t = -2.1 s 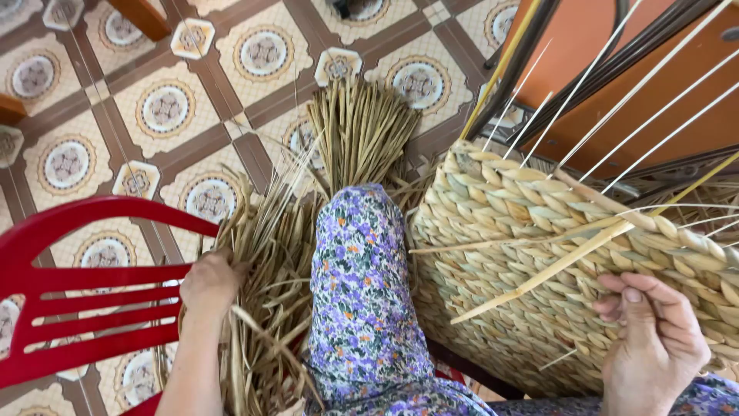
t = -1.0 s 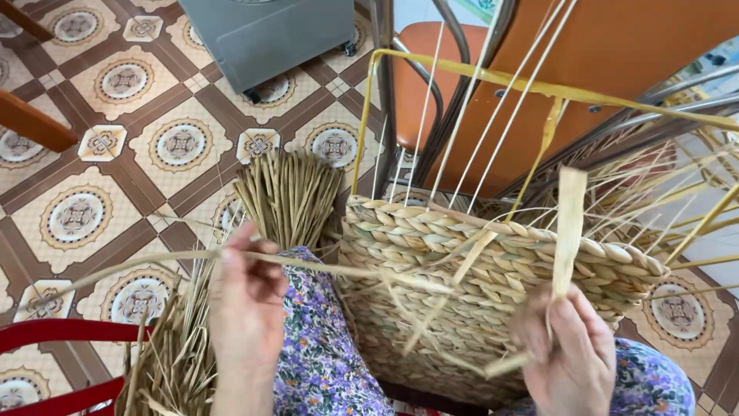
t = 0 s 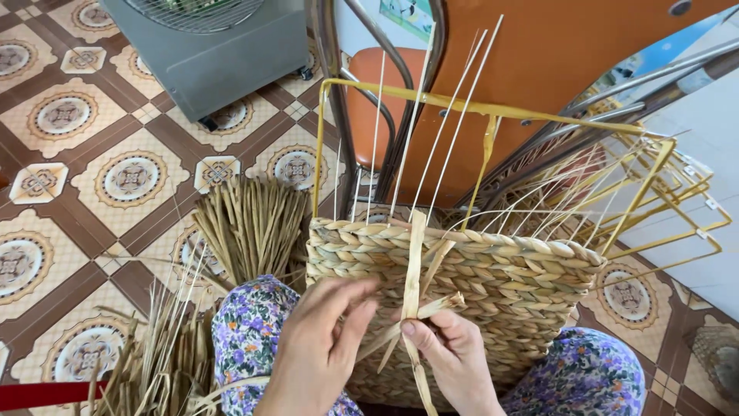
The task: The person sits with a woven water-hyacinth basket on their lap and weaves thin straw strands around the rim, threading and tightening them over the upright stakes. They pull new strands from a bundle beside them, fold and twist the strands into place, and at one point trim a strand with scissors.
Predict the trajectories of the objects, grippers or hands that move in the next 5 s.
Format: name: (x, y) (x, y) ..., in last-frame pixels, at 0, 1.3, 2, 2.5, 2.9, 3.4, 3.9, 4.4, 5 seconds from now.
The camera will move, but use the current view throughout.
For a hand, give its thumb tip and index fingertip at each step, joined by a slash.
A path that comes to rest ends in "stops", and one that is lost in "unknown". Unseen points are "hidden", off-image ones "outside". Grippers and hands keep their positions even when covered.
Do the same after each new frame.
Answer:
woven water-hyacinth basket on yellow frame: (462, 295) (462, 295) (440, 314) (435, 314) (443, 313) (432, 317) (439, 312) (431, 313) (430, 313)
wide dried water-hyacinth strand: (410, 306) (404, 344) (320, 276) (289, 264) (313, 271) (411, 227) (470, 182) (388, 276) (270, 239)
long thin dried water-hyacinth strand: (369, 347) (418, 288) (279, 307) (255, 290) (278, 301) (382, 261) (271, 310) (369, 302) (220, 250)
left hand: (370, 298)/(376, 280) (428, 303)/(435, 275) (449, 258)/(448, 252) (447, 254)/(436, 248) (463, 313)/(444, 252) (413, 246)/(403, 230) (442, 230)/(436, 234) (377, 238)/(383, 228) (383, 250)/(393, 235)
right hand: (408, 328)/(400, 322) (420, 299)/(425, 302) (467, 252)/(465, 247) (456, 281)/(465, 273) (465, 226)/(466, 219) (430, 243)/(432, 230) (453, 229)/(445, 222) (433, 237)/(438, 229) (444, 237)/(437, 227)

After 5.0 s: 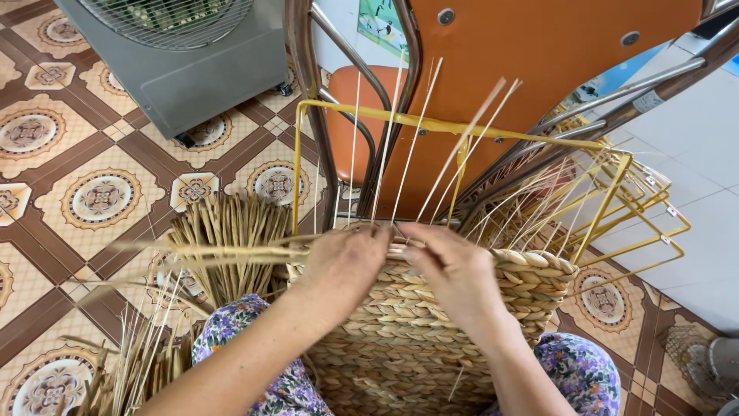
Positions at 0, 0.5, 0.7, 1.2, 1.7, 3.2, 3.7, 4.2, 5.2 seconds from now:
woven water-hyacinth basket on yellow frame: (410, 318) (411, 318) (409, 318) (408, 318) (412, 316) (402, 312) (401, 314) (399, 308) (417, 304)
wide dried water-hyacinth strand: (248, 251) (338, 168) (364, 189) (241, 253) (238, 245) (344, 258) (329, 239) (325, 167) (312, 238)
long thin dried water-hyacinth strand: (196, 263) (279, 138) (475, 288) (192, 236) (215, 297) (343, 270) (184, 261) (273, 122) (311, 259)
left hand: (361, 258)/(370, 242) (382, 238)/(384, 247) (392, 216)/(387, 221) (348, 250)/(346, 241) (354, 273)/(353, 246) (320, 247)/(323, 236) (333, 254)/(333, 244) (345, 227)/(347, 228) (286, 244)/(283, 224)
right hand: (419, 243)/(412, 233) (400, 233)/(403, 232) (407, 230)/(406, 221) (400, 252)/(383, 237) (407, 237)/(409, 219) (379, 231)/(381, 226) (361, 249)/(357, 226) (363, 229)/(361, 229) (355, 228)/(361, 223)

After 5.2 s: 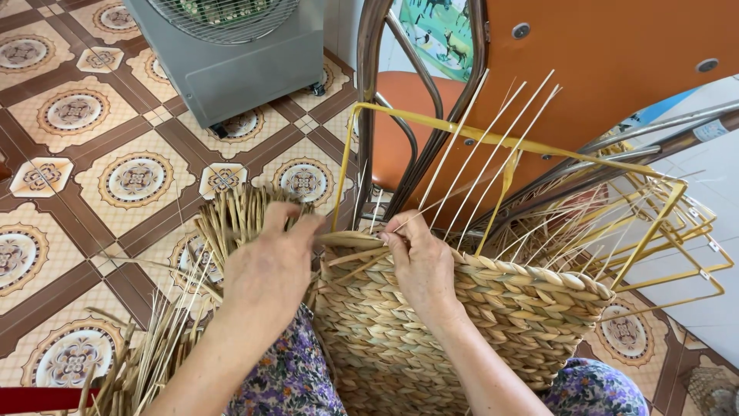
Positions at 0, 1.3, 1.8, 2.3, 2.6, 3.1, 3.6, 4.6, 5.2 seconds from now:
woven water-hyacinth basket on yellow frame: (445, 318) (459, 317) (441, 330) (454, 313) stops
wide dried water-hyacinth strand: (352, 240) hidden (341, 252) (323, 254) stops
long thin dried water-hyacinth strand: (352, 261) hidden (323, 288) (294, 317) stops
flat dried water-hyacinth strand: hidden hidden hidden hidden hidden hidden hidden (419, 323) (462, 371)
left hand: (321, 244)/(319, 224) (367, 248)/(363, 226) (308, 247)/(312, 228) (111, 407)/outside outside/(94, 412) (107, 406)/(76, 371) (123, 393)/(124, 349) (137, 344)/(135, 332) (205, 353)/(194, 353)
right hand: (388, 235)/(395, 231) (377, 233)/(365, 224) (381, 245)/(377, 229) (445, 302)/(439, 299) (436, 317)/(431, 312) (430, 319)/(423, 315) outside/(217, 411) (411, 359)/(407, 314) (464, 359)/(436, 342)

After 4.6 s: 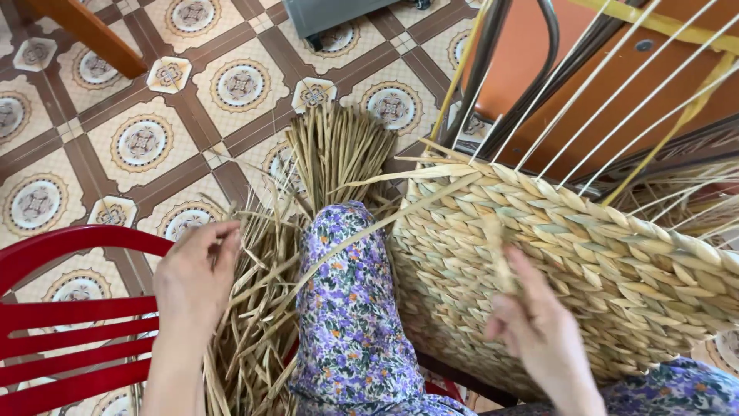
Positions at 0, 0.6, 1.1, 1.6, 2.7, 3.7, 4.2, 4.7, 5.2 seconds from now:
wide dried water-hyacinth strand: (416, 173) (416, 173) (416, 173) (416, 173) (416, 173) (416, 173) (416, 173) (331, 178) (341, 177)
flat dried water-hyacinth strand: (503, 272) (554, 328) (554, 310) (491, 314) (493, 323) (510, 277) (195, 199) (459, 156) (466, 151)
narrow dried water-hyacinth strand: hidden hidden (199, 233) (425, 294) (471, 294) (510, 265) (231, 138) (453, 158) (405, 142)
left hand: (235, 236)/(234, 226) (285, 259)/(276, 258) (208, 257)/(224, 254) (409, 357)/(422, 344) (478, 276)/(492, 268) (516, 271)/(531, 264) (253, 152)/(255, 113) (458, 160)/(457, 152) (457, 162)/(450, 157)
right hand: (488, 305)/(490, 261) (558, 317)/(527, 293) (522, 325)/(497, 321) (499, 324)/(472, 325) (505, 356)/(489, 370) (507, 303)/(499, 288) (536, 215)/(532, 182) (484, 182)/(489, 176) (480, 174)/(485, 174)

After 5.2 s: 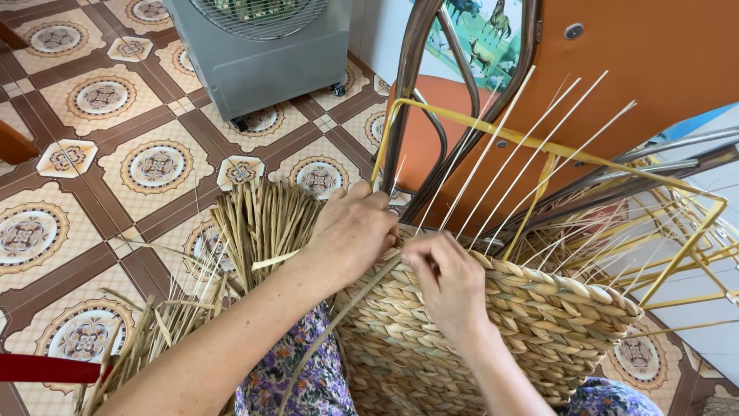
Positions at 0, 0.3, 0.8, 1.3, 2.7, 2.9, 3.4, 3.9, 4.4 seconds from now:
woven water-hyacinth basket on yellow frame: (485, 324) (477, 322) (478, 330) (477, 326) (458, 313) stops
long thin dried water-hyacinth strand: (335, 321) (346, 287) (364, 231) (467, 140) hidden hidden hidden hidden hidden
flat dried water-hyacinth strand: (395, 231) (382, 233) (358, 236) (420, 157) (336, 270) stops
narrow dried water-hyacinth strand: (339, 231) (308, 225) (247, 213) (417, 198) (304, 228) stops
thin white stake: hidden hidden hidden hidden hidden hidden (177, 285) (159, 258) (235, 258)
left hand: (389, 239)/(383, 234) (381, 268)/(380, 235) (362, 240)/(360, 218) (392, 231)/(390, 226) (122, 339)/(128, 336) (150, 302)/(154, 299) (173, 260)/(172, 263) (152, 211)/(154, 213) (220, 185)/(217, 186)
right hand: (409, 249)/(412, 249) (405, 213)/(407, 216) (381, 240)/(385, 222) (404, 224)/(401, 220) (426, 250)/(419, 239) (430, 281)/(420, 277) (415, 304)/(406, 297) (401, 310)/(393, 303) (296, 338)/(280, 297)

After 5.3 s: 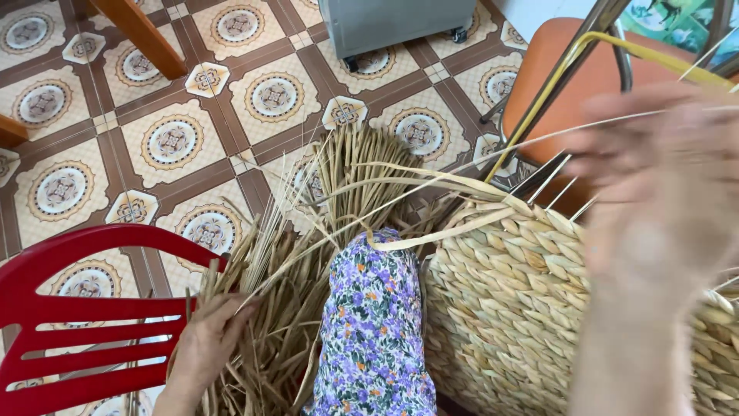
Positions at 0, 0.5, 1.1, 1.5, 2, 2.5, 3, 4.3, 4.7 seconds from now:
woven water-hyacinth basket on yellow frame: (543, 306) (543, 306) (543, 306) (581, 312) (582, 315) (582, 314) (589, 319) (588, 324) (580, 322)
flat dried water-hyacinth strand: (445, 233) (445, 233) (445, 233) (474, 220) (494, 222) (475, 219) (507, 241) (496, 231) (483, 203)
narrow dried water-hyacinth strand: (416, 181) (416, 181) (416, 181) (416, 181) (416, 181) (416, 181) (416, 181) (416, 181) (388, 181)
thin white stake: (462, 168) (381, 110) (543, 238) outside outside outside outside (566, 98) (551, 102)
left hand: (249, 309)/(251, 297) (371, 244)/(403, 256) (444, 337)/(450, 320) (474, 235)/(457, 207) (493, 238)/(485, 223) (476, 224)/(462, 211) (504, 250)/(491, 241) (491, 238)/(496, 220) (482, 207)/(502, 197)
right hand: (678, 120)/(638, 126) (579, 228)/(553, 190) (556, 224)/(536, 197) outside outside outside outside (561, 111)/(542, 119) (579, 142)/(583, 113)

